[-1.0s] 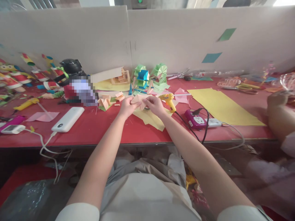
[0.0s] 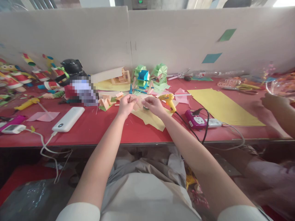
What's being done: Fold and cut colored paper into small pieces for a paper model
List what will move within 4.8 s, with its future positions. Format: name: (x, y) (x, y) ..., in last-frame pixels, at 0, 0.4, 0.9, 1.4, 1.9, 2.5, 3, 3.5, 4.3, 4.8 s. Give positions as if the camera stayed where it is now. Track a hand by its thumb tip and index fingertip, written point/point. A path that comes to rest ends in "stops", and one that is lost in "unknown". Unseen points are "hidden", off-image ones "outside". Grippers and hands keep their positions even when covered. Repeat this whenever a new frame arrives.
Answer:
left hand: (139, 99)/(136, 97) (141, 103)/(137, 97) (141, 104)/(139, 99) (143, 105)/(139, 101) (143, 105)/(141, 100) (143, 100)/(143, 101) (143, 101)/(142, 101) (143, 101)/(141, 102) (144, 100)/(142, 103) (141, 99)/(140, 103)

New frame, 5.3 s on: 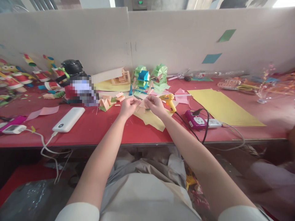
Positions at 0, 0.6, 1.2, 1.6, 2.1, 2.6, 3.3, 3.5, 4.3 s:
left hand: (143, 100)/(140, 103) (144, 102)/(142, 104) (145, 102)/(143, 104) (142, 100)/(140, 101) (137, 96)/(136, 99) (138, 97)/(135, 98) (140, 101)/(137, 97) (143, 105)/(141, 99) (143, 103)/(141, 98)
right hand: (144, 99)/(147, 102) (143, 101)/(145, 104) (143, 100)/(146, 104) (142, 99)/(148, 106) (143, 98)/(147, 106) (149, 93)/(147, 103) (145, 96)/(147, 103) (145, 96)/(146, 102) (144, 100)/(144, 101)

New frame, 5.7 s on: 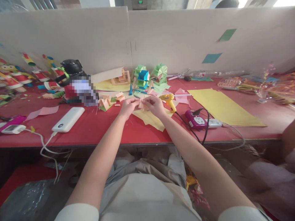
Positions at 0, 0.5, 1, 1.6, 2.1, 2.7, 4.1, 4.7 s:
left hand: (144, 100)/(142, 101) (145, 103)/(144, 102) (145, 101)/(143, 102) (144, 101)/(139, 100) (143, 101)/(140, 99) (144, 103)/(140, 101) (138, 96)/(135, 96) (137, 96)/(134, 98)

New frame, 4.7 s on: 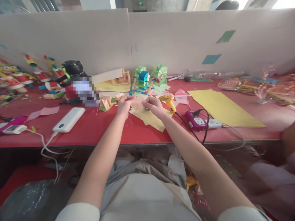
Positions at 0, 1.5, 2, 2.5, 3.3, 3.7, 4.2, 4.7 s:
left hand: (137, 97)/(134, 98) (137, 98)/(134, 96) (142, 103)/(138, 100) (141, 103)/(137, 100) (137, 102)/(136, 99) stops
right hand: (142, 101)/(146, 105) (142, 100)/(144, 106) (142, 101)/(142, 100) stops

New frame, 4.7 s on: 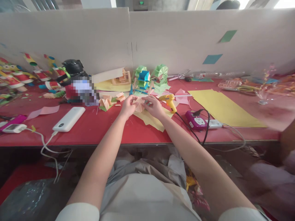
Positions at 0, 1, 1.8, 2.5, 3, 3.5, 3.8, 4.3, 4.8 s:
right hand: (143, 104)/(140, 99) (144, 102)/(145, 102) (144, 103)/(142, 103) (143, 104)/(138, 103) (143, 104)/(138, 103) (142, 100)/(145, 103) (143, 100)/(146, 105) (145, 97)/(145, 104) (143, 99)/(147, 106)

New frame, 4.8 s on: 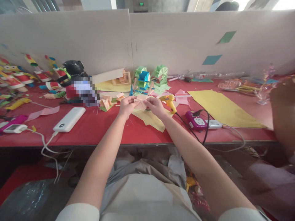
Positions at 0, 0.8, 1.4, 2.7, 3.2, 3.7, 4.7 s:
right hand: (143, 100)/(147, 106) (141, 102)/(149, 107) (142, 102)/(148, 107) (141, 104)/(141, 104) (143, 101)/(144, 103) (143, 102)/(145, 103) (143, 102)/(143, 100)

